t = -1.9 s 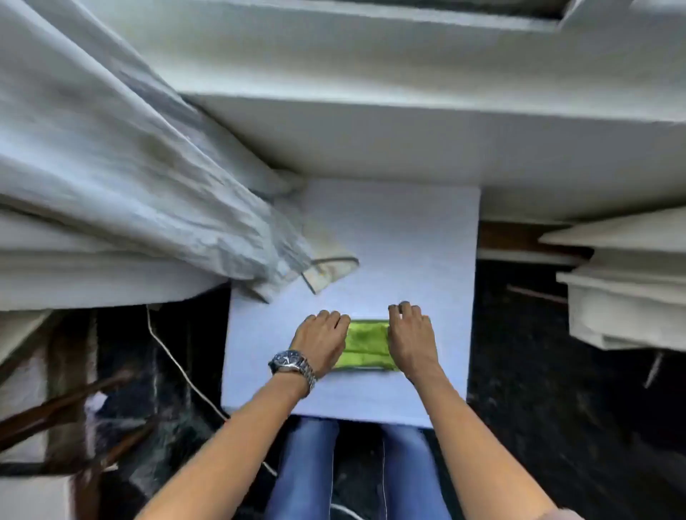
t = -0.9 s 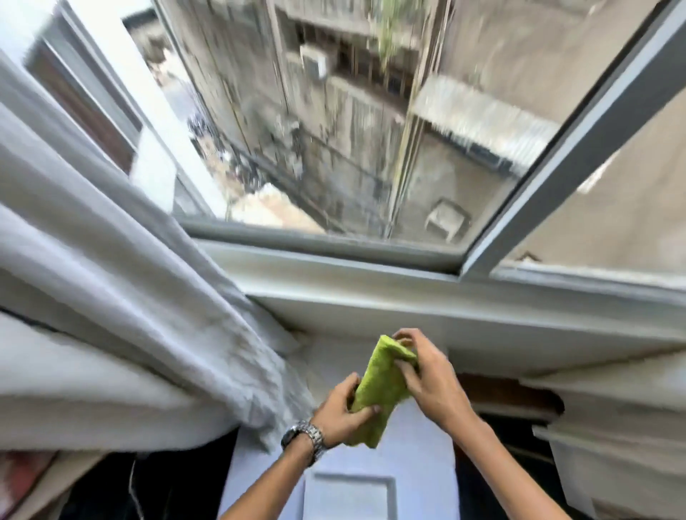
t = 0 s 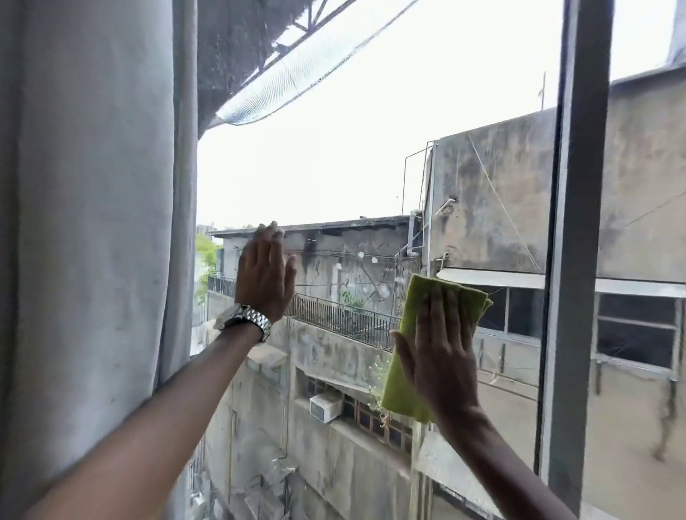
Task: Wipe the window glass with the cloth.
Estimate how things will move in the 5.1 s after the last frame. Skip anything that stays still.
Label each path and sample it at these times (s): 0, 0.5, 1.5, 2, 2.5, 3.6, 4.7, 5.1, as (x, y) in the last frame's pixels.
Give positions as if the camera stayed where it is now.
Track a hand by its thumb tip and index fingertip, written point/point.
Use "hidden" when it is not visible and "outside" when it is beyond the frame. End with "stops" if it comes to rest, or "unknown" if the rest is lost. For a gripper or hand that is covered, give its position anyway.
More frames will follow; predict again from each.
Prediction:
green cleaning cloth: (433, 348) (365, 254) (353, 312) (418, 264) (413, 305) (436, 249) (431, 236) (368, 347)
left hand: (292, 259)/(278, 236) (275, 258)/(271, 225) (273, 261)/(270, 228) (274, 260)/(271, 227) (273, 260)/(270, 227) (273, 262)/(270, 228) (268, 258)/(257, 224) (267, 261)/(256, 226)
right hand: (400, 333)/(431, 304) (323, 239)/(352, 206) (331, 310)/(338, 272) (381, 244)/(409, 214) (388, 297)/(401, 263) (410, 238)/(424, 195) (405, 230)/(412, 190) (345, 370)/(317, 336)

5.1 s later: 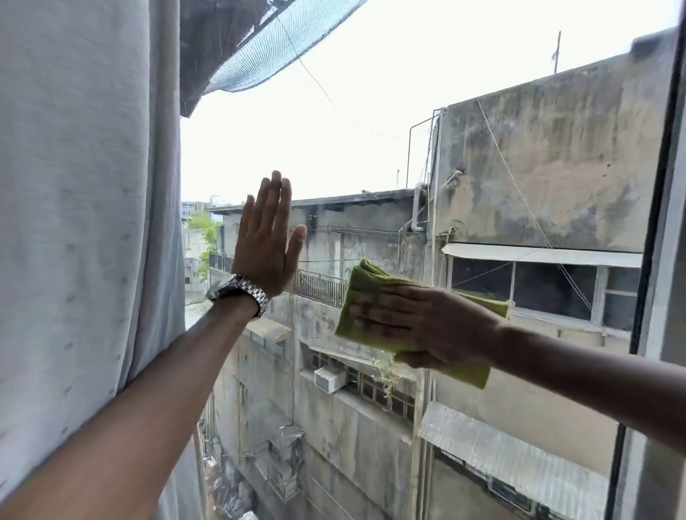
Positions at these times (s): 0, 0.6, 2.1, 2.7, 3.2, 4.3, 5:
green cleaning cloth: (421, 325) (392, 332) (471, 176) (461, 363) (564, 180) (549, 304) (383, 246)
left hand: (296, 224)/(281, 182) (282, 230)/(278, 190) (280, 232)/(275, 191) (280, 232)/(276, 190) (282, 233)/(273, 192) (255, 230)/(240, 194) (266, 231)/(250, 194)
right hand: (390, 351)/(357, 312) (364, 352)/(332, 320) (415, 195)/(422, 135) (418, 372)/(409, 324) (515, 156)/(574, 112) (506, 293)/(511, 246) (332, 238)/(352, 193)

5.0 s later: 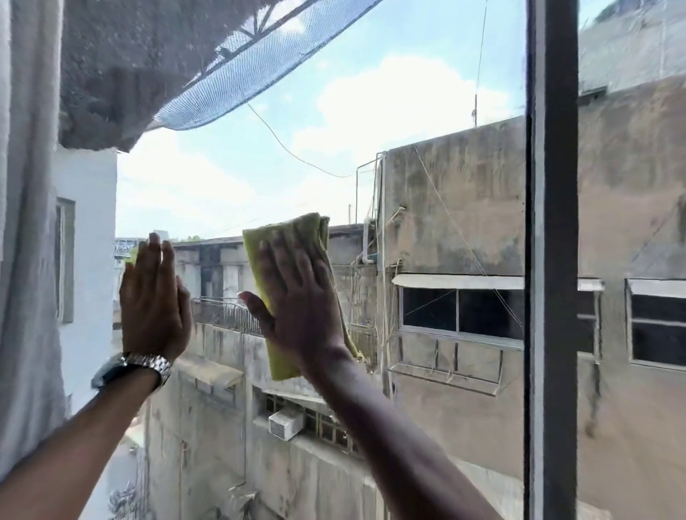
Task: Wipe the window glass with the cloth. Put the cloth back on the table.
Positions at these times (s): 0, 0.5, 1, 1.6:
green cleaning cloth: (300, 297) (348, 399) outside hidden
left hand: (178, 285)/(161, 246) (340, 419)/(330, 408) outside unknown
right hand: (246, 292)/(268, 245) (356, 324)/(349, 324) outside unknown

